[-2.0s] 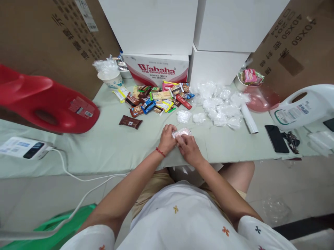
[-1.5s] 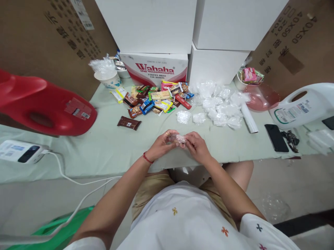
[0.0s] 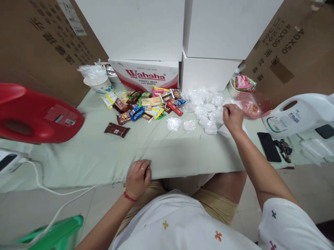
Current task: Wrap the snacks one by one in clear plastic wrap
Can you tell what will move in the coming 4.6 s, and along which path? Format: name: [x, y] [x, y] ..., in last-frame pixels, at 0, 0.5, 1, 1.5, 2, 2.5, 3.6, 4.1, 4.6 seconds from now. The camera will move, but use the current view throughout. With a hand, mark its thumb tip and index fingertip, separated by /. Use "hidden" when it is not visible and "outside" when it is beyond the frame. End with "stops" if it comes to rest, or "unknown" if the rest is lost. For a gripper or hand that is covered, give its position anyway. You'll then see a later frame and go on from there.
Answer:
clear plastic wrap sheet: hidden [203, 103] [172, 161] [164, 164] [170, 163] [157, 160] [162, 161] [152, 174] [155, 160]
left hand: [148, 168]/[152, 163] [147, 169]/[151, 165] [175, 151]/[179, 152] [169, 153]/[171, 157] [161, 151]/[166, 154] [156, 153]/[162, 148] [146, 141]/[152, 145] [135, 144]/[139, 146] [142, 159]/[147, 159]
right hand: [224, 108]/[220, 108] [202, 103]/[203, 101] [191, 155]/[192, 154] [181, 161]/[182, 156] [198, 154]/[201, 145] [179, 148]/[174, 139] [178, 161]/[181, 157] [187, 148]/[191, 147] [182, 133]/[180, 130]

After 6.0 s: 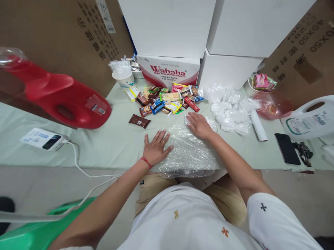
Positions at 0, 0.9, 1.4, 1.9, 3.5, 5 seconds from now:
green-edged cracker packet: [170, 97] [167, 97] [179, 142] [184, 150] stops
green-edged cracker packet: [147, 91] [147, 91] [147, 91] [147, 91] [149, 93] [184, 147]
right hand: [190, 124]/[187, 118] [171, 104]/[171, 92] [175, 150]/[176, 135] [169, 113]/[168, 102] [146, 91]/[152, 90] [181, 154]/[185, 144]

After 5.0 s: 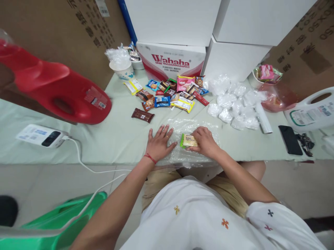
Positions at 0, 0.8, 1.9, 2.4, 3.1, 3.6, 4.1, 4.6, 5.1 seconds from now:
clear plastic wrap sheet: [190, 142] [190, 142] [192, 138] [191, 134] [187, 140] [186, 139] [185, 140] [192, 140] [193, 141]
left hand: [176, 142]/[174, 129] [174, 141]/[172, 128] [167, 126]/[166, 125] [190, 145]/[195, 142] [166, 132]/[168, 133] [176, 129]/[178, 124] unknown
right hand: [188, 148]/[190, 137] [194, 149]/[193, 134] [217, 140]/[216, 142] [194, 124]/[196, 119] [197, 151]/[184, 146] [196, 149]/[185, 146] [197, 151]/[190, 154] [197, 152]/[190, 152] [209, 145]/[208, 143]

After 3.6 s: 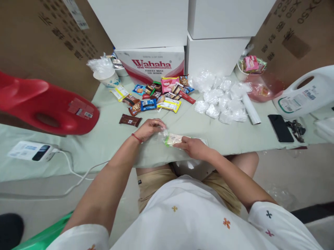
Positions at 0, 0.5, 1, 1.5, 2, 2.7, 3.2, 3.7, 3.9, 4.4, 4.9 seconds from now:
clear plastic wrap sheet: [174, 139] [173, 140] [179, 139] [182, 140] [183, 137] [189, 135] [246, 107] [254, 78] [253, 81] [253, 87] [253, 87]
green-edged cracker packet: hidden hidden hidden hidden hidden [189, 135] [246, 107] [253, 78] [253, 81] [253, 87] [253, 87]
green-edged cracker packet: [175, 140] [175, 140] [180, 139] [182, 140] [184, 136] hidden hidden hidden hidden hidden hidden
clear plastic wrap sheet: hidden hidden hidden hidden hidden hidden hidden hidden hidden [204, 77] [186, 114]
right hand: [184, 148]/[174, 146] [185, 150]/[180, 153] [185, 151]/[178, 151] [198, 142]/[197, 141] [188, 138]/[185, 137] [193, 135]/[190, 131] [248, 110]/[247, 105] [250, 73]/[254, 70] [254, 75]/[255, 76] [206, 76]/[205, 76] [191, 114]/[192, 115]

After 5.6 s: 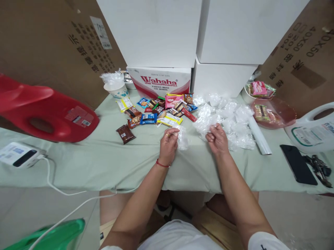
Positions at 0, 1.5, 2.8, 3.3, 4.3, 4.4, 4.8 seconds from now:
clear plastic wrap sheet: [192, 132] [181, 139] [184, 137] [197, 150] [193, 170] [189, 169] [187, 173]
left hand: [180, 134]/[178, 129] [167, 131]/[165, 133] [187, 141]/[184, 142] [190, 157]/[185, 157] [160, 169]/[159, 166] [192, 190]/[188, 183] [198, 169]/[199, 174]
right hand: [210, 128]/[215, 128] [195, 145]/[194, 145] [192, 139]/[193, 137] [209, 151]/[207, 154] [219, 164]/[222, 173] [218, 162]/[221, 173] [220, 165]/[222, 175]

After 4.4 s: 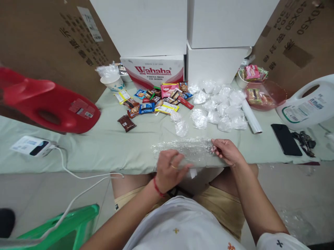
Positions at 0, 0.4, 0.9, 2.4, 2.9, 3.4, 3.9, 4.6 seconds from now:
clear plastic wrap sheet: [185, 148] [184, 150] [189, 149] [189, 155] [193, 163] [194, 164] [193, 162] [185, 166]
left hand: [189, 163]/[184, 157] [193, 146]/[194, 150] [188, 146]/[188, 151] [175, 173]/[180, 171] [165, 176]/[170, 165] [177, 147]/[170, 160] [177, 148]/[178, 154] [163, 151]/[167, 152]
right hand: [211, 139]/[215, 149] [212, 140]/[215, 150] [211, 141]/[215, 149] [205, 151]/[200, 138] [198, 142]/[197, 146] [200, 144]/[202, 149] [209, 142]/[211, 149] [188, 141]/[189, 142]

